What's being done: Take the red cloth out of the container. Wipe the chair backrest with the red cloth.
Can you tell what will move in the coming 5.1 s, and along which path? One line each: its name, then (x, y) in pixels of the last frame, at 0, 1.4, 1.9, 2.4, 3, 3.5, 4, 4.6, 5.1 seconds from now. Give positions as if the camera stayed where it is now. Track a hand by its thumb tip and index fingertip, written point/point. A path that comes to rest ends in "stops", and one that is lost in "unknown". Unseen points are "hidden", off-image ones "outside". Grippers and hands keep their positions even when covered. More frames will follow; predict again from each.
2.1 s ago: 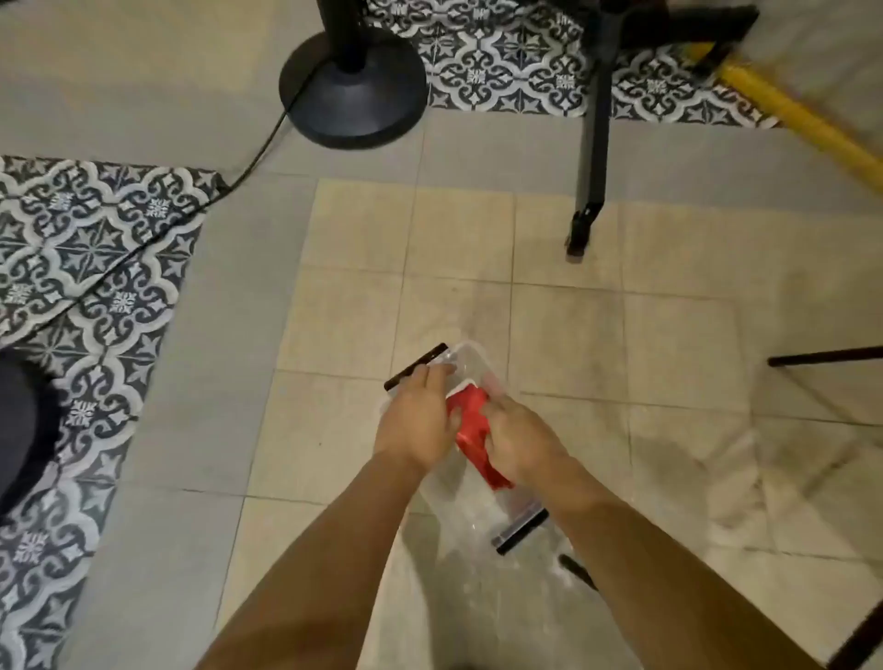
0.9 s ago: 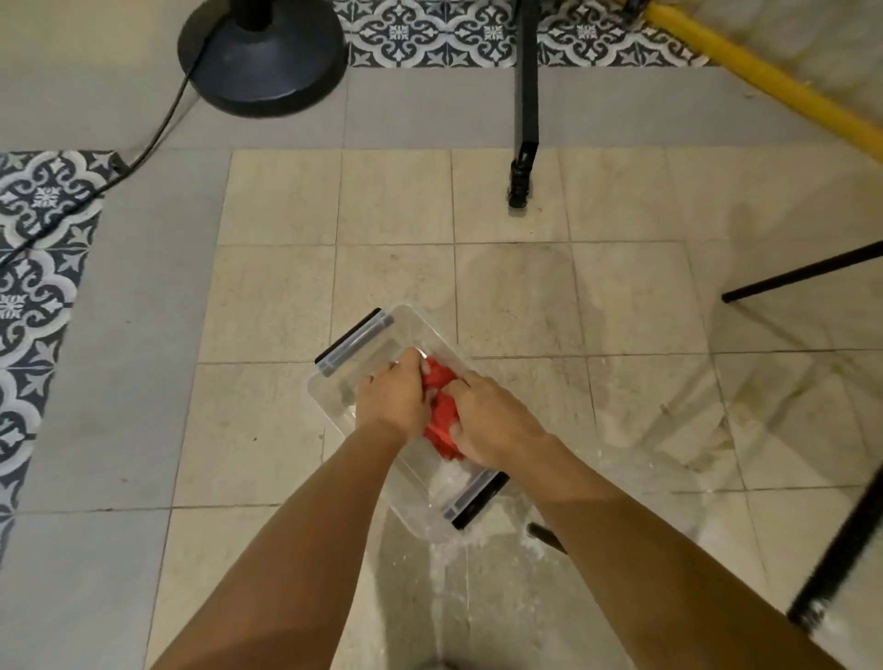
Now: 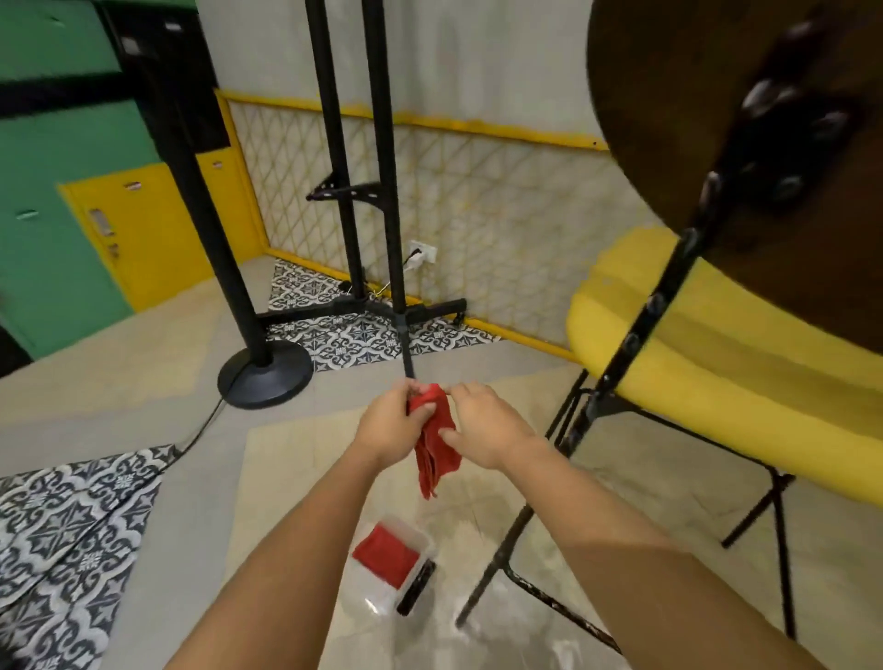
red cloth: (433, 439) outside (812, 131) (829, 127) (826, 129) (849, 97) (840, 109) (735, 154) (753, 151)
left hand: (430, 402)/(426, 390) outside (766, 16)/(733, 11) (725, 53)/(709, 41) (743, 56)/(713, 43) (750, 42)/(711, 25) (766, 33)/(729, 23) (668, 59)/(653, 51) (691, 70)/(672, 65)
right hand: (438, 424)/(443, 388) outside outside/(844, 87) outside/(866, 70) (873, 205)/(859, 73) outside/(881, 42) outside/(846, 89) (761, 189)/(718, 135) (798, 183)/(754, 149)

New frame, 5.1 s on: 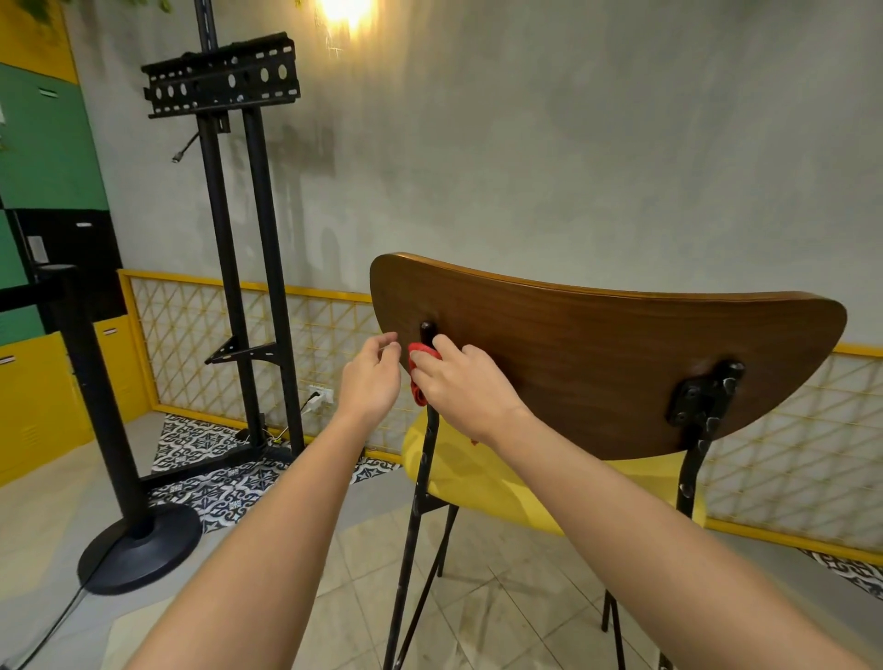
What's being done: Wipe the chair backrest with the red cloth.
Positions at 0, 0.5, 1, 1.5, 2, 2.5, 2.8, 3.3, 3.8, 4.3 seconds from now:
red cloth: (419, 370) (433, 359) (432, 362) (413, 354) (405, 349) (415, 398) (409, 380) (414, 354) (424, 419) (416, 448)
left hand: (389, 340)/(393, 330) (390, 342)/(392, 332) (394, 347)/(397, 340) (384, 345)/(390, 340) (371, 355)/(377, 352) (374, 361)/(382, 358) (373, 360)/(382, 361) (369, 356)/(379, 358) (377, 378)/(384, 382) (384, 407)/(386, 408)
right hand: (437, 383)/(422, 368) (467, 386)/(441, 347) (458, 388)/(439, 357) (438, 374)/(419, 347) (426, 373)/(413, 352) (428, 418)/(418, 400) (436, 400)/(416, 378) (438, 372)/(417, 343) (452, 443)/(434, 426) (432, 447)/(406, 422)

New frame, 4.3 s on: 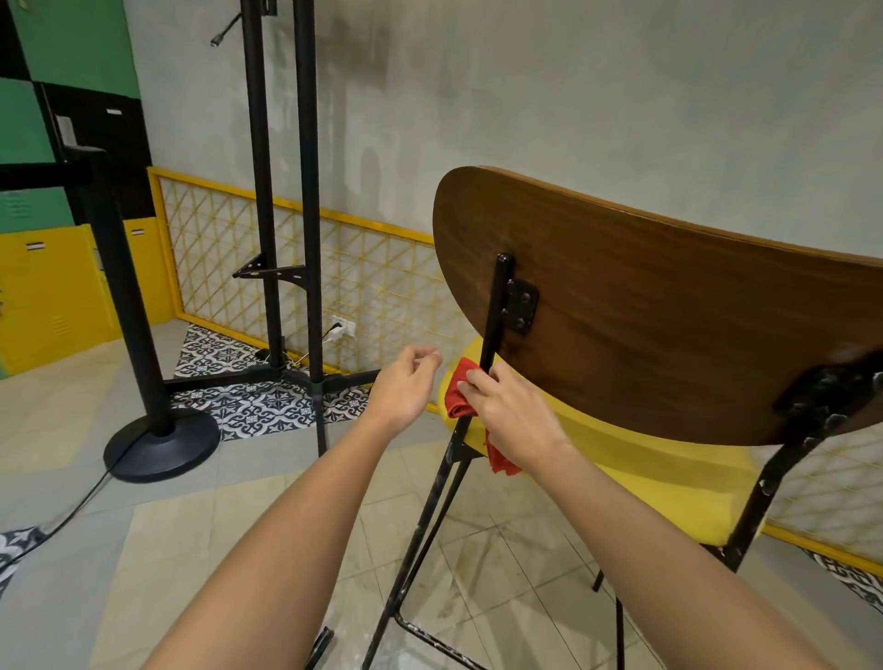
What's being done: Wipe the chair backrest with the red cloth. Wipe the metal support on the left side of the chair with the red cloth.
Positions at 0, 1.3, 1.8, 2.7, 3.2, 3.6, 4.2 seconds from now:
red cloth: (465, 397) (460, 439) (453, 453) (461, 449) (472, 432) (490, 411) (472, 440)
left hand: (435, 347)/(433, 348) (447, 416)/(444, 404) (430, 400)/(413, 386) (457, 404)/(461, 383) (468, 387)/(467, 363) (479, 360)/(468, 339) (469, 388)/(465, 368)
right hand: (483, 398)/(457, 367) (468, 430)/(448, 391) (452, 436)/(451, 413) (484, 435)/(489, 394) (487, 441)/(491, 403) stops

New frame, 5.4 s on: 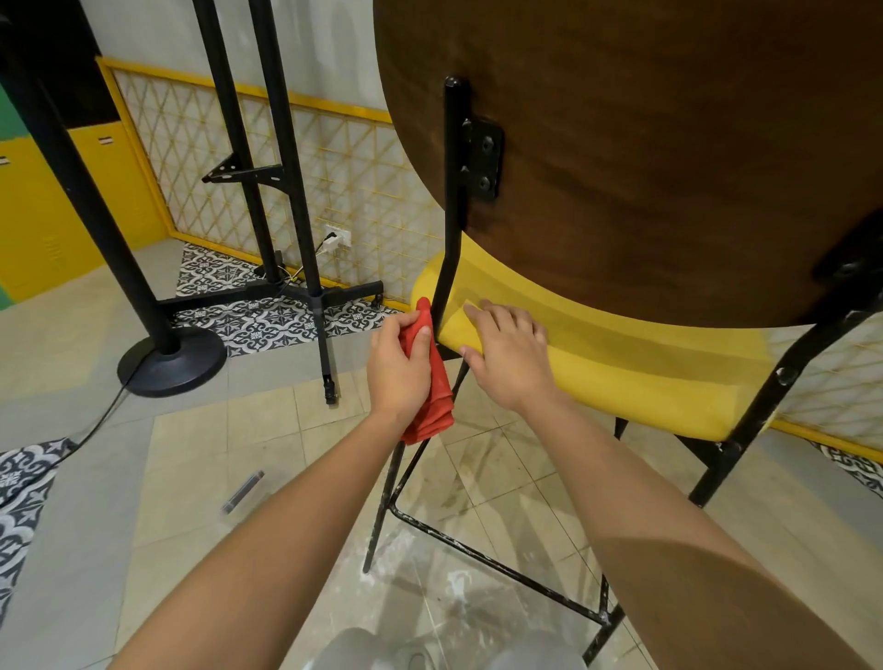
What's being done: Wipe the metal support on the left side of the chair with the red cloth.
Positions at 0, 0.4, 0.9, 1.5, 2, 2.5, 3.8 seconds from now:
red cloth: (432, 378) (433, 358) (453, 268) (447, 286) (432, 336) (419, 366) (407, 398)
left hand: (422, 324)/(418, 313) (428, 304)/(421, 292) (446, 207)/(438, 190) (448, 220)/(440, 205) (422, 289)/(431, 261) (422, 325)/(415, 308) (408, 344)/(413, 337)
right hand: (462, 341)/(469, 297) (461, 342)/(468, 298) (462, 326)/(459, 279) (459, 325)/(465, 272) (464, 343)/(466, 291) (448, 357)/(465, 298) (457, 424)/(452, 356)

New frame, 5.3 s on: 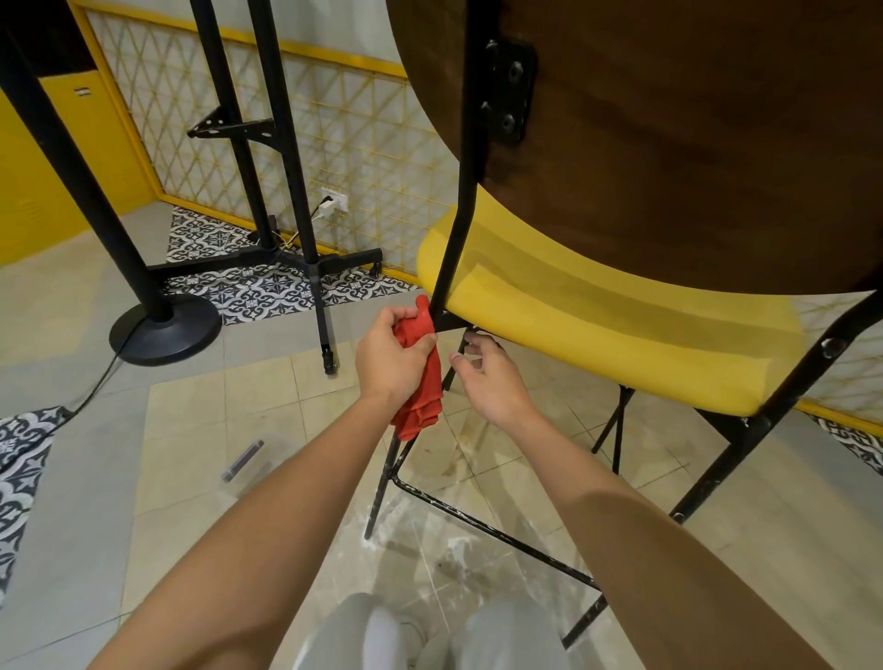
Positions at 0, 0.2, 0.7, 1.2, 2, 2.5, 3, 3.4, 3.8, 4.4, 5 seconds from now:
red cloth: (424, 373) (433, 349) (437, 347) (419, 378) (412, 401) (435, 371) (424, 375) (440, 334) (421, 383) (392, 414) (392, 424)
left hand: (433, 327)/(416, 308) (434, 300)/(420, 282) (431, 295)/(426, 279) (416, 324)/(415, 311) (410, 352)/(412, 340) (434, 341)/(414, 308) (428, 350)/(412, 322) (444, 305)/(423, 282) (426, 352)/(414, 336) (400, 367)/(411, 354) (400, 382)/(406, 374)
right hand: (452, 350)/(466, 331) (451, 349)/(463, 330) (454, 341)/(463, 328) (438, 348)/(446, 336) (443, 350)/(434, 349) (460, 341)/(447, 345) (458, 342)/(451, 343) (464, 329)/(452, 328) (465, 336)/(455, 336) (449, 353)/(438, 352) (438, 365)/(428, 366)

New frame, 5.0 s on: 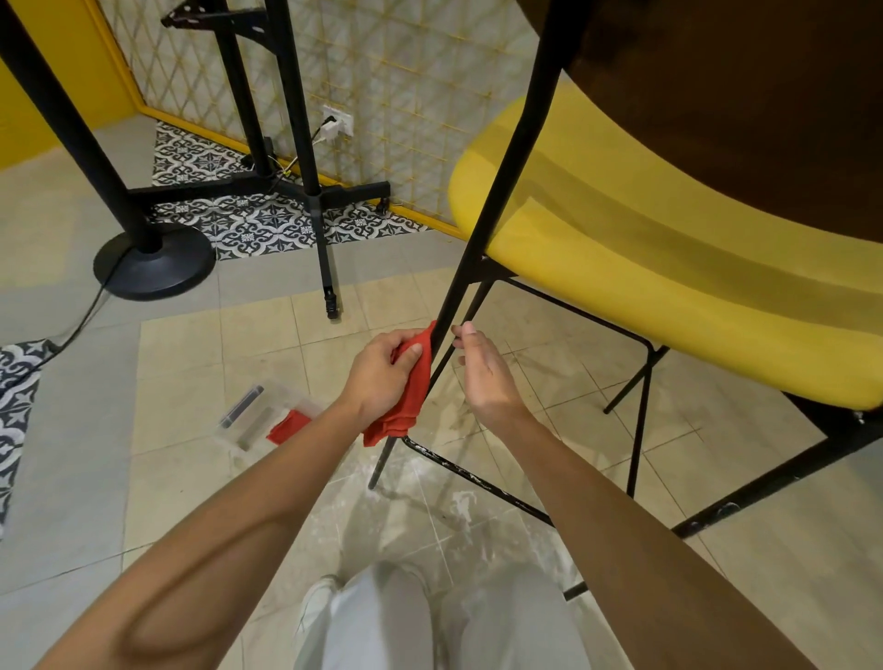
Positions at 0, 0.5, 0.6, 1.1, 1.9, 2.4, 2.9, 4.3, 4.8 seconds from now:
red cloth: (408, 387) (435, 357) (428, 371) (440, 377) (465, 403) (469, 363) (452, 355) (431, 401) (428, 427)
left hand: (419, 339)/(425, 329) (442, 316)/(434, 291) (437, 330)/(428, 306) (439, 332)/(426, 307) (449, 363)/(438, 360) (465, 326)/(465, 320) (413, 313)/(415, 293) (389, 344)/(396, 331) (388, 365)/(395, 352)
right hand: (467, 322)/(452, 322) (471, 313)/(454, 315) (472, 316)/(456, 316) (463, 322)/(448, 326) (484, 379)/(470, 343) (456, 346)/(497, 279) (454, 308)/(485, 284) (418, 352)/(444, 336) (402, 381)/(425, 368)

